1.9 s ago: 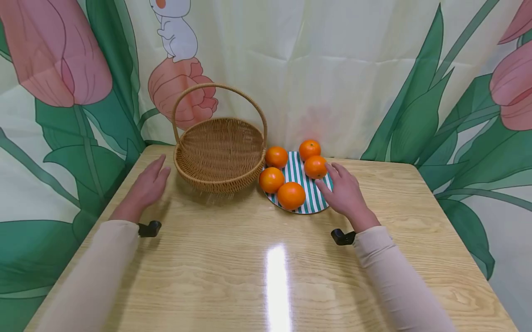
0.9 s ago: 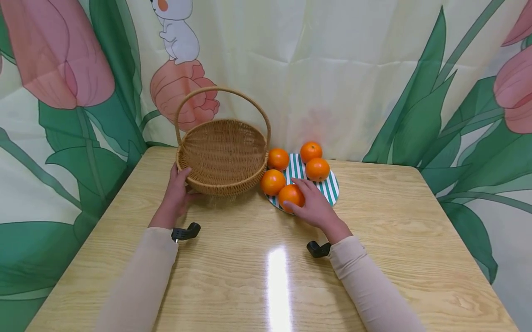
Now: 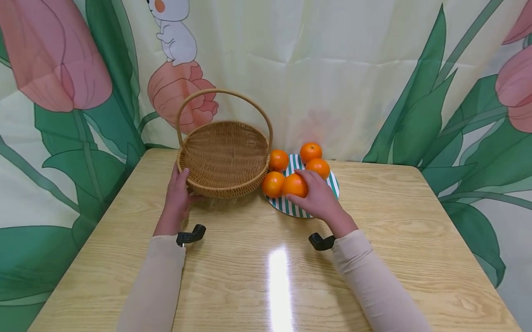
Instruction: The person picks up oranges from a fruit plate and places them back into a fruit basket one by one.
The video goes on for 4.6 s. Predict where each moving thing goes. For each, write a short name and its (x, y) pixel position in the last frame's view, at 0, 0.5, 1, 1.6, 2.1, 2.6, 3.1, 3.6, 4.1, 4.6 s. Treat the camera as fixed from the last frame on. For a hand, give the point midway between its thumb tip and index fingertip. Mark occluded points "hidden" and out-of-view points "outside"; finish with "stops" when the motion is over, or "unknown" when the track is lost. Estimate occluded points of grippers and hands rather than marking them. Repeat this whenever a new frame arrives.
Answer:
orange: (295, 187) (278, 164) (254, 158) (234, 166) (228, 175) (229, 178) (215, 170) stops
right hand: (293, 183) (275, 160) (251, 153) (232, 165) (227, 175) (228, 178) (234, 169) (257, 163) (272, 171) (269, 182)

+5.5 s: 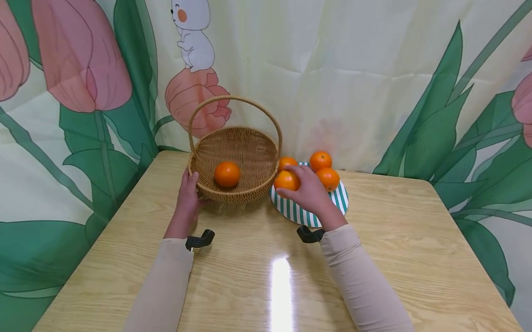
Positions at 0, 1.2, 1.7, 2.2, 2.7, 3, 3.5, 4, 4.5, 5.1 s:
orange: (287, 183) (263, 165) (252, 167) (246, 174) (244, 179) (243, 181) (231, 180) stops
right hand: (283, 179) (257, 161) (246, 165) (243, 172) (241, 179) (243, 178) (251, 172) (274, 165) (294, 165) (311, 171)

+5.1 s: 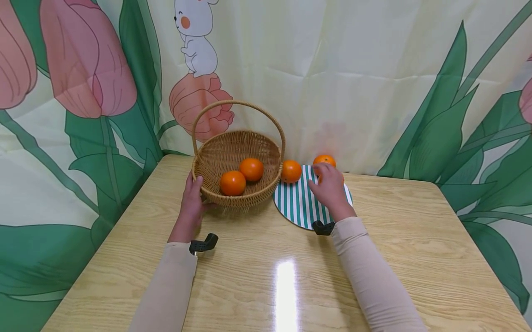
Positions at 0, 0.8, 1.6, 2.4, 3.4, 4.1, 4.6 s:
orange: (329, 182) (328, 181) (318, 180) (296, 169) (264, 165) (256, 173) (254, 180)
right hand: (314, 174) (325, 179) (315, 177) (294, 165) (260, 164) (253, 172) (250, 177)

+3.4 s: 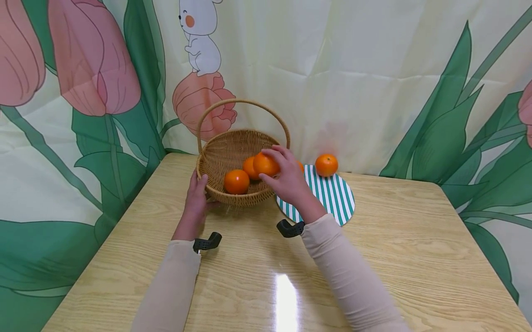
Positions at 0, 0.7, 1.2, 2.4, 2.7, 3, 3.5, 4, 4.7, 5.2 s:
orange: (267, 164) (259, 172) (257, 179) (248, 184) stops
right hand: (262, 163) (255, 171) (253, 176) (262, 171) (270, 168) (281, 164) (292, 163) (289, 165) (291, 169) (295, 171)

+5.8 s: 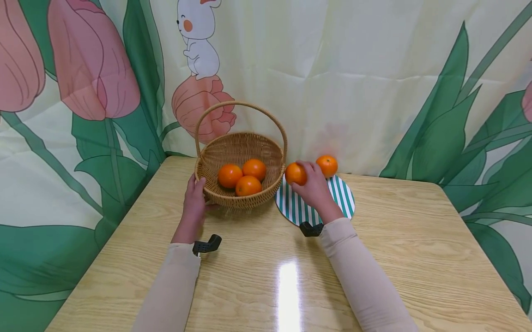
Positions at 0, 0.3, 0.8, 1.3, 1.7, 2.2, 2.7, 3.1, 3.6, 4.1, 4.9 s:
orange: (296, 174) (299, 174) (298, 169) (287, 168) (276, 166) (267, 165) (262, 166) (264, 173) stops
right hand: (298, 173) (300, 172) (299, 169) (288, 169) (276, 168) (265, 166) (261, 166) (262, 170) (272, 171) (285, 171) (306, 167)

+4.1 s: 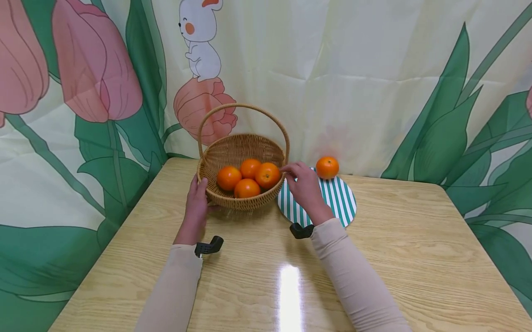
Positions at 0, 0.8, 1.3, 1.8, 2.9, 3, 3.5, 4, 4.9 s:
orange: (327, 167) (327, 167) (327, 167) (325, 164) (325, 168) (324, 169) (320, 170) (309, 170) (268, 174)
right hand: (286, 172) (307, 168) (317, 164) (322, 162) (324, 167) (323, 167) (319, 167) (307, 167) (267, 172)

